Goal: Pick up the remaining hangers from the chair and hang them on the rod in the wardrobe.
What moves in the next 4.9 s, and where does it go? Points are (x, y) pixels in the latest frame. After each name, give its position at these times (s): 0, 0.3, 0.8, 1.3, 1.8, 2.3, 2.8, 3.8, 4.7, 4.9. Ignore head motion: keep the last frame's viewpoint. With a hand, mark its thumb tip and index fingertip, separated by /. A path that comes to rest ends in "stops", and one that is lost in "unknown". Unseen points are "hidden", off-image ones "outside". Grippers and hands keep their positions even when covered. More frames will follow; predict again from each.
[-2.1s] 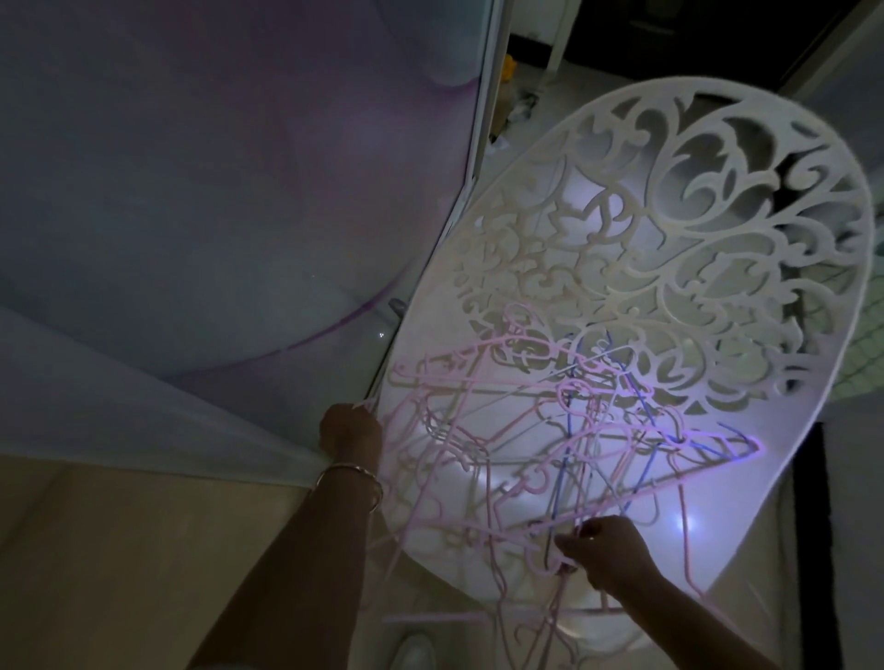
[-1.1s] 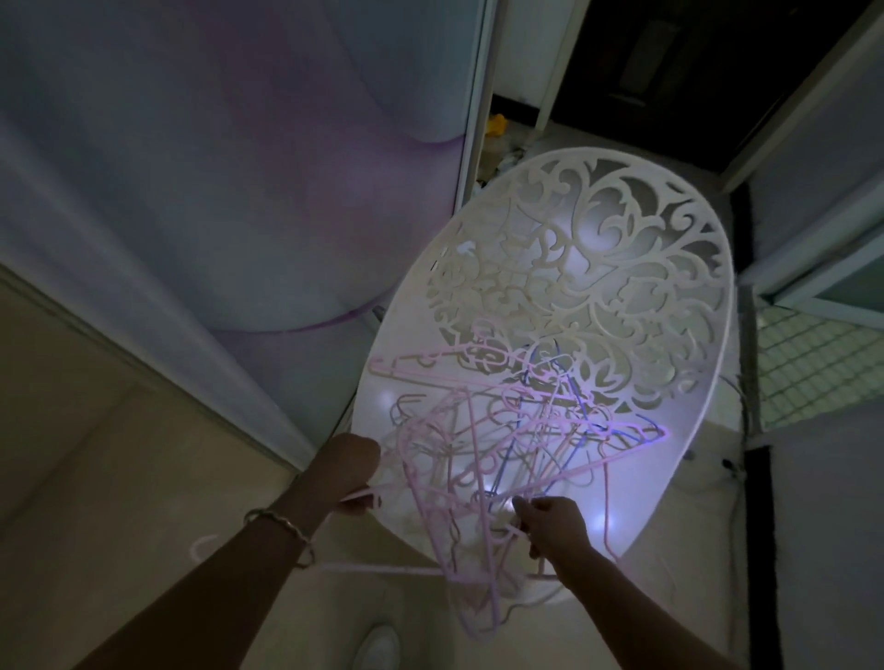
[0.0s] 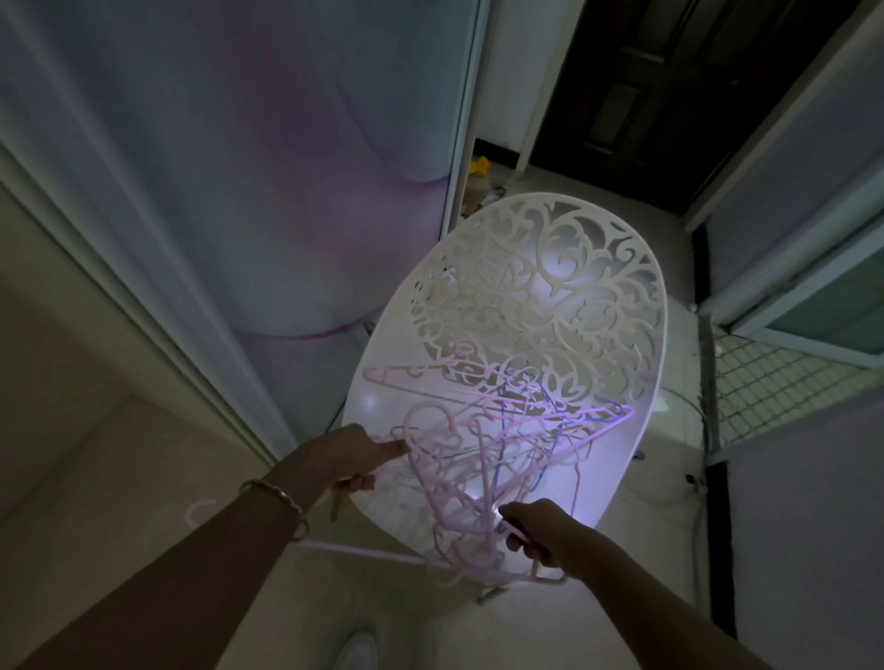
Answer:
pink plastic hanger: (343, 511) (349, 506) (330, 529) (383, 416) (391, 354) (222, 58) hidden hidden hidden hidden
pink plastic hanger: (463, 497) (463, 503) (441, 500) (468, 396) (494, 332) (638, 129) hidden hidden hidden hidden
left hand: (416, 434)/(381, 483) (421, 443)/(386, 483) (409, 456)/(363, 493) (404, 325)/(383, 348) (420, 257)/(381, 279) outside unknown
right hand: (505, 515)/(506, 541) (503, 510)/(509, 542) (486, 538)/(479, 546) (456, 534)/(456, 529) (496, 426)/(489, 427) (841, 9)/(807, 53) unknown

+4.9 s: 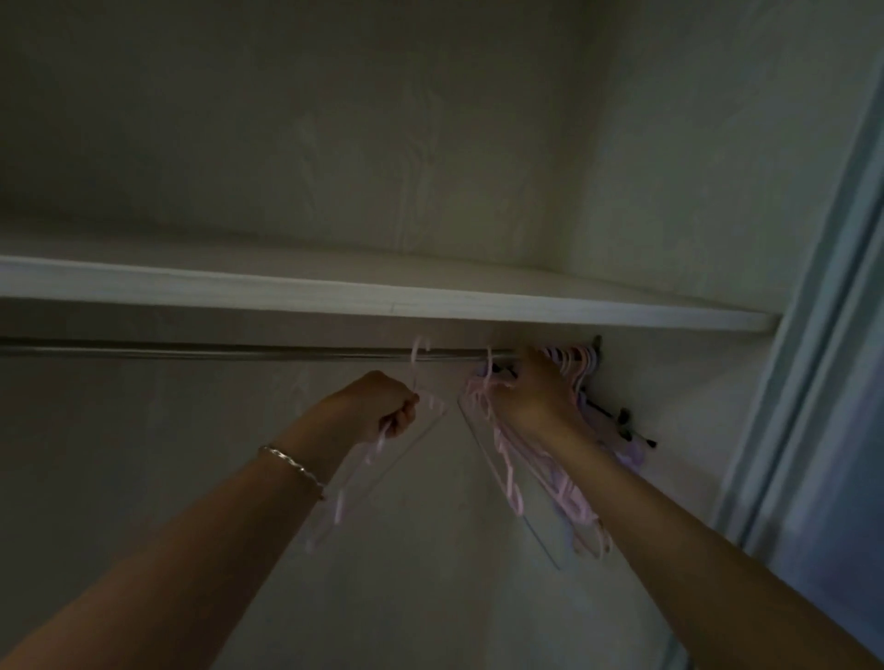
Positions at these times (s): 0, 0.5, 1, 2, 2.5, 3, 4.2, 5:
pink plastic hanger: (380, 453) (412, 449) (443, 450) (494, 456) (524, 452) (525, 459) hidden hidden
pink plastic hanger: (496, 442) (514, 442) (535, 451) (535, 451) (536, 454) (535, 461) hidden hidden
left hand: (405, 405)/(416, 407) (434, 400)/(442, 401) (458, 401)/(464, 400) (392, 390)/(391, 333) (392, 384)/(389, 334) (458, 408)/(463, 368) outside outside
right hand: (495, 382)/(507, 374) (525, 375)/(517, 354) (477, 334)/(492, 368) (475, 374)/(470, 352) (513, 381)/(507, 340) (526, 421)/(525, 416) outside outside

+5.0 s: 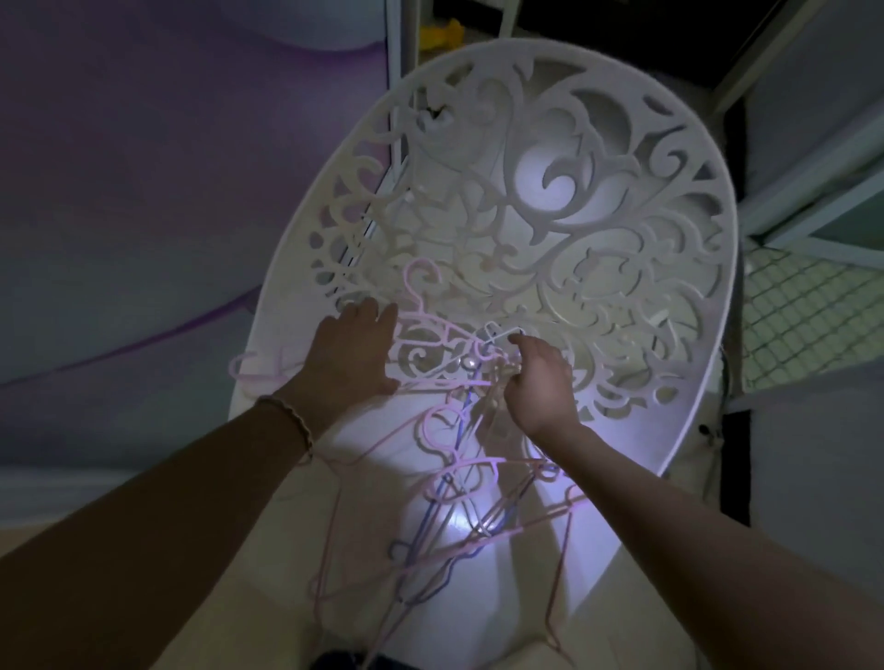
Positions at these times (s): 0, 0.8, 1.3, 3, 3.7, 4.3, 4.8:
bunch of pink hangers: (428, 387) (428, 355) (424, 365) (415, 402) (454, 386) (432, 281) (447, 204)
blue wire hangers: (453, 497) (453, 497) (453, 497) (507, 522) (529, 539) (528, 554) (562, 553)
left hand: (401, 382)/(391, 302) (409, 357)/(416, 271) (410, 374)/(386, 302) (277, 339)/(278, 364) (316, 401)/(309, 429) (111, 328)/(200, 350) (55, 197)/(219, 260)
right hand: (523, 384)/(514, 344) (565, 395)/(549, 362) (512, 434)/(508, 425) (493, 450)/(479, 429) (518, 345)/(518, 357) (531, 218)/(523, 265) (589, 179)/(561, 208)

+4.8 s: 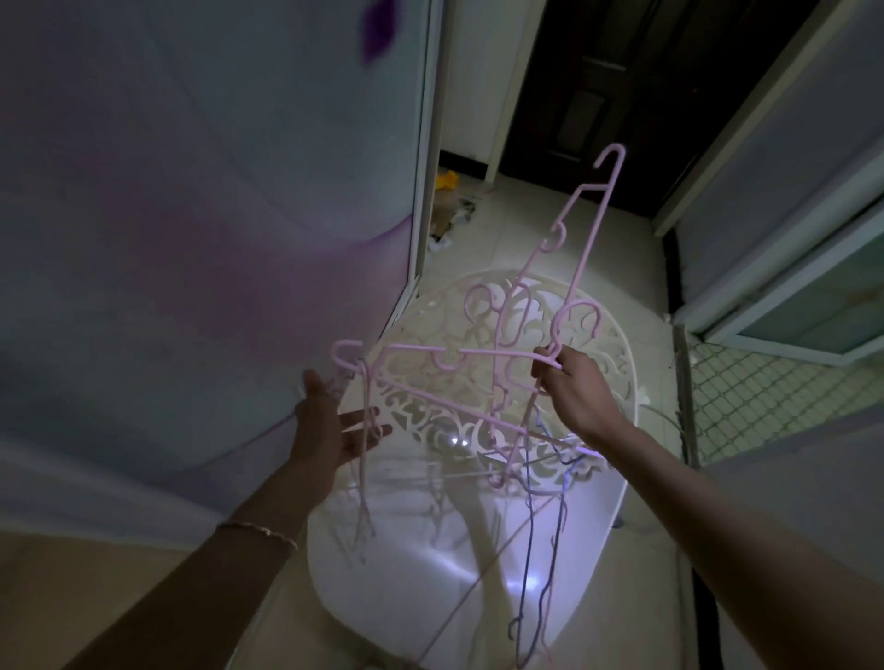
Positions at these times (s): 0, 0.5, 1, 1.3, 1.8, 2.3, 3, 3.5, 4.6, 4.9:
bunch of pink hangers: (483, 373) (503, 309) (507, 257) (525, 237) (488, 317) (537, 327) (562, 292) (512, 279) (578, 136) (580, 117)
blue wire hangers: (541, 532) (518, 497) (614, 471) (649, 474) (612, 485) (576, 479) (621, 506) (478, 534) (449, 611) (513, 637)
left hand: (311, 371)/(355, 389) (384, 385)/(386, 377) (431, 452)/(317, 366) (393, 438)/(296, 374) (344, 423)/(293, 426) (357, 395)/(367, 416) (374, 327)/(388, 360) (453, 302)/(483, 329) (568, 230)/(639, 193) (626, 184)/(599, 189)
right hand: (544, 367)/(533, 379) (570, 304)/(556, 320) (575, 225)/(558, 263) (603, 197)/(579, 245) (565, 310)/(549, 333) (614, 320)/(599, 347) (637, 303)/(616, 328) (534, 286)/(512, 299) (529, 163)/(515, 159) (594, 50)/(605, 78)

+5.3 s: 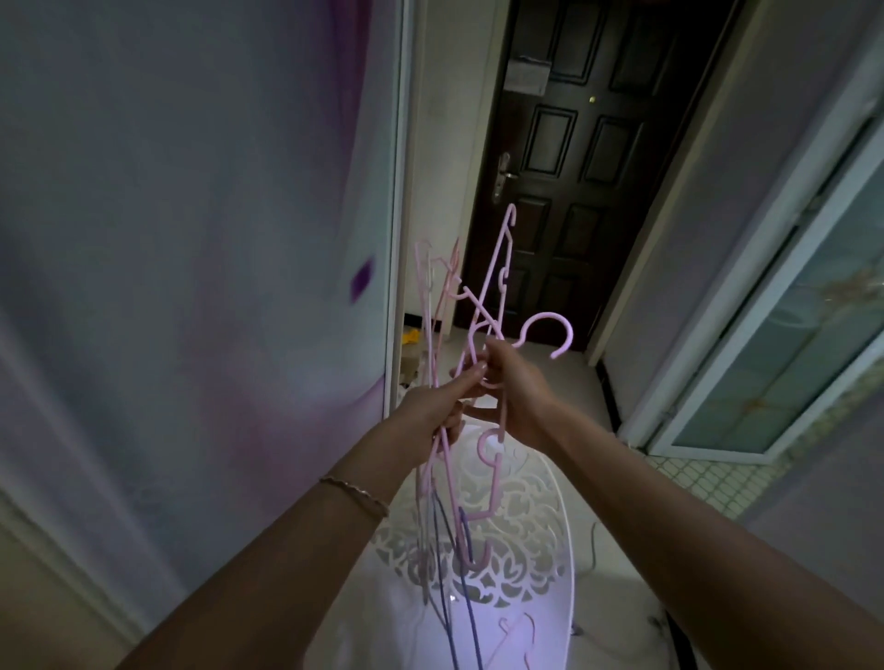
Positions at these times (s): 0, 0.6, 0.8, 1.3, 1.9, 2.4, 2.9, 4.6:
bunch of pink hangers: (466, 380) (483, 339) (500, 328) (479, 294) (26, 650) hidden hidden hidden
blue wire hangers: (459, 594) (527, 601) (530, 591) (552, 642) outside hidden outside hidden
left hand: (485, 370)/(484, 397) (511, 323)/(503, 344) (526, 305)/(517, 329) (512, 261)/(511, 290) (159, 472)/(128, 619) unknown
right hand: (478, 344)/(465, 365) (579, 478)/(554, 463) (508, 500)/(480, 458) (501, 510)/(477, 523) outside unknown

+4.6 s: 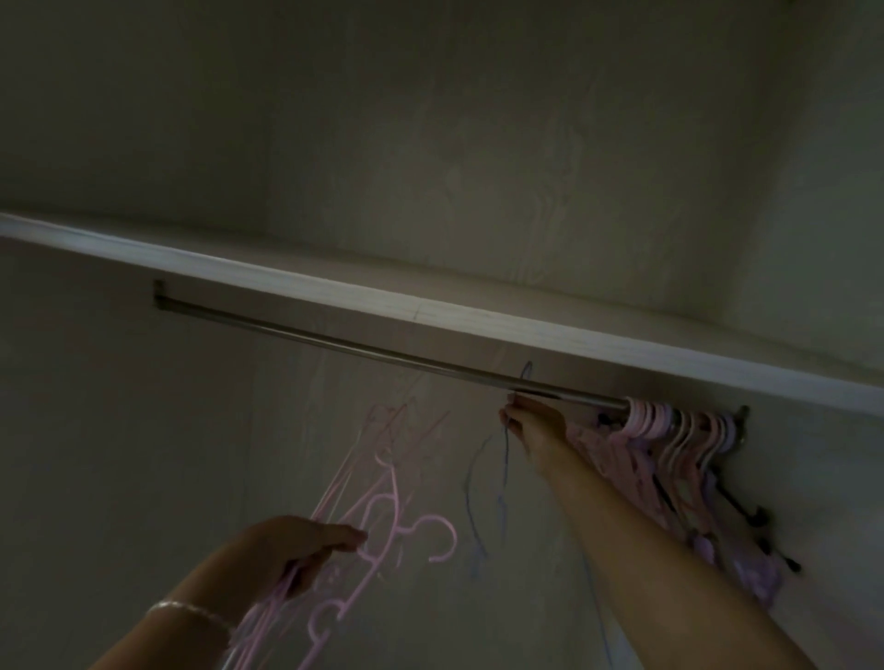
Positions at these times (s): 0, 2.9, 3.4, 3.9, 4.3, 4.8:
bunch of pink hangers: (345, 539) hidden hidden (222, 577) (237, 565) (273, 537)
blue wire hangers: (504, 490) hidden hidden (401, 555) (512, 574) (529, 511)

